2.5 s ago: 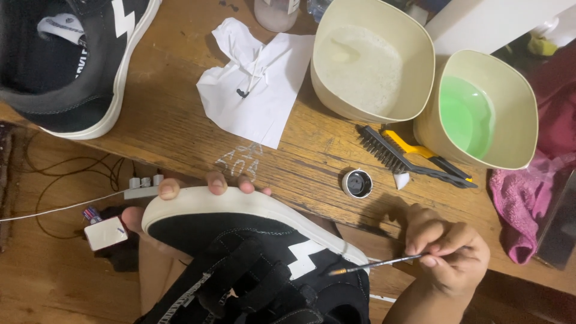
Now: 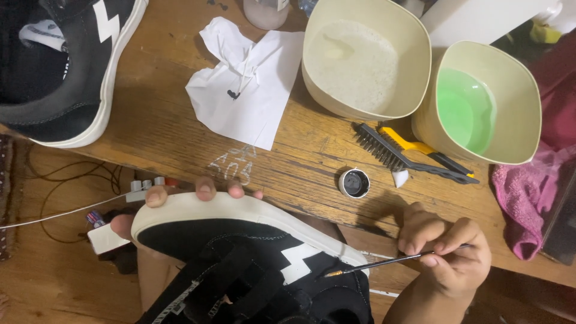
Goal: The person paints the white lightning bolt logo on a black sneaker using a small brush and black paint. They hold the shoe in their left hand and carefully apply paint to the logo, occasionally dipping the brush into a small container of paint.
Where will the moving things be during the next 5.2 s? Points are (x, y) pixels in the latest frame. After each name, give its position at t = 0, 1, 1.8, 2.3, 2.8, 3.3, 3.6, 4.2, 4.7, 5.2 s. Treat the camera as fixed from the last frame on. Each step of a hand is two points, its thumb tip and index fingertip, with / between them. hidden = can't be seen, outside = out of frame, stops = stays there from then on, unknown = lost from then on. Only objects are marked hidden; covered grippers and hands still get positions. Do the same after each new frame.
black sneaker with white lightning bolt: hidden (254, 269) (252, 270) (252, 269) (261, 293) outside outside outside outside outside
thin black paintbrush: (394, 260) (392, 266) (398, 252) (395, 259) (442, 255) outside outside outside outside outside
right hand: (427, 259)/(442, 252) (432, 260)/(449, 253) (431, 254)/(449, 250) (430, 258)/(445, 252) (484, 247)/(495, 246) outside outside outside outside outside

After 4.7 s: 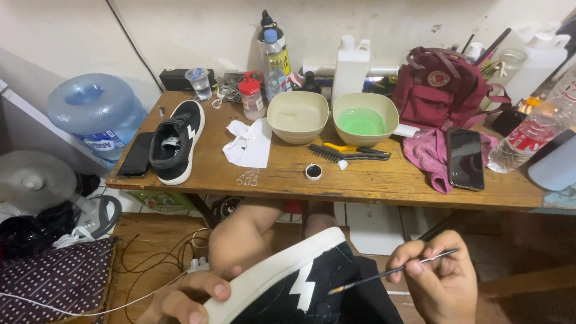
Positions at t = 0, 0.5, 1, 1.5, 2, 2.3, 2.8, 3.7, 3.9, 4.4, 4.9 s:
black sneaker with white lightning bolt: (288, 287) (289, 289) (284, 287) (287, 288) (285, 284) (284, 268) (279, 258) (274, 241) (274, 237) (277, 237) (281, 238)
thin black paintbrush: (392, 271) (409, 281) (399, 262) (396, 264) (410, 233) (380, 177) (349, 172) (356, 219) (353, 224) (356, 232) (363, 230)
left hand: outside outside outside outside outside (192, 308)/(203, 294) (187, 281)/(213, 276) (145, 258)/(208, 269) (196, 278)/(207, 269) (195, 274)/(212, 267) (194, 270)/(215, 264)
right hand: (412, 266)/(432, 259) (435, 272)/(448, 263) (414, 252)/(433, 245) (413, 246)/(430, 242) (426, 218)/(439, 216) (385, 173)/(395, 174) (353, 170)/(361, 173) (371, 200)/(379, 200) (366, 204)/(373, 207) (369, 211)/(377, 212) (377, 211)/(385, 212)

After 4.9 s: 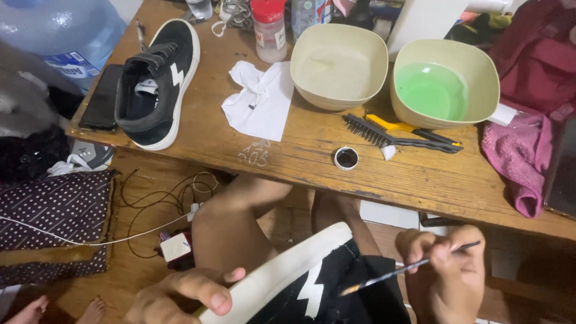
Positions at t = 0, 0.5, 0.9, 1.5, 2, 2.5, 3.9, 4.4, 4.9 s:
black sneaker with white lightning bolt: (294, 285) (297, 287) (299, 288) (302, 287) (304, 287) (303, 286) (312, 291) stops
thin black paintbrush: (408, 268) (409, 271) (416, 264) (420, 269) (399, 267) (402, 263) (402, 264) (402, 263) (403, 259)
left hand: outside outside (148, 321)/outside (119, 308)/outside (156, 323)/(181, 323) (152, 318)/(169, 312) outside/(196, 321) outside outside
right hand: (436, 250)/(446, 250) (436, 249)/(449, 251) (441, 245)/(451, 246) (452, 253)/(459, 252) (427, 249)/(430, 249) (428, 247)/(435, 244) (431, 252)/(440, 251) (435, 253)/(446, 252) (433, 253)/(445, 252)

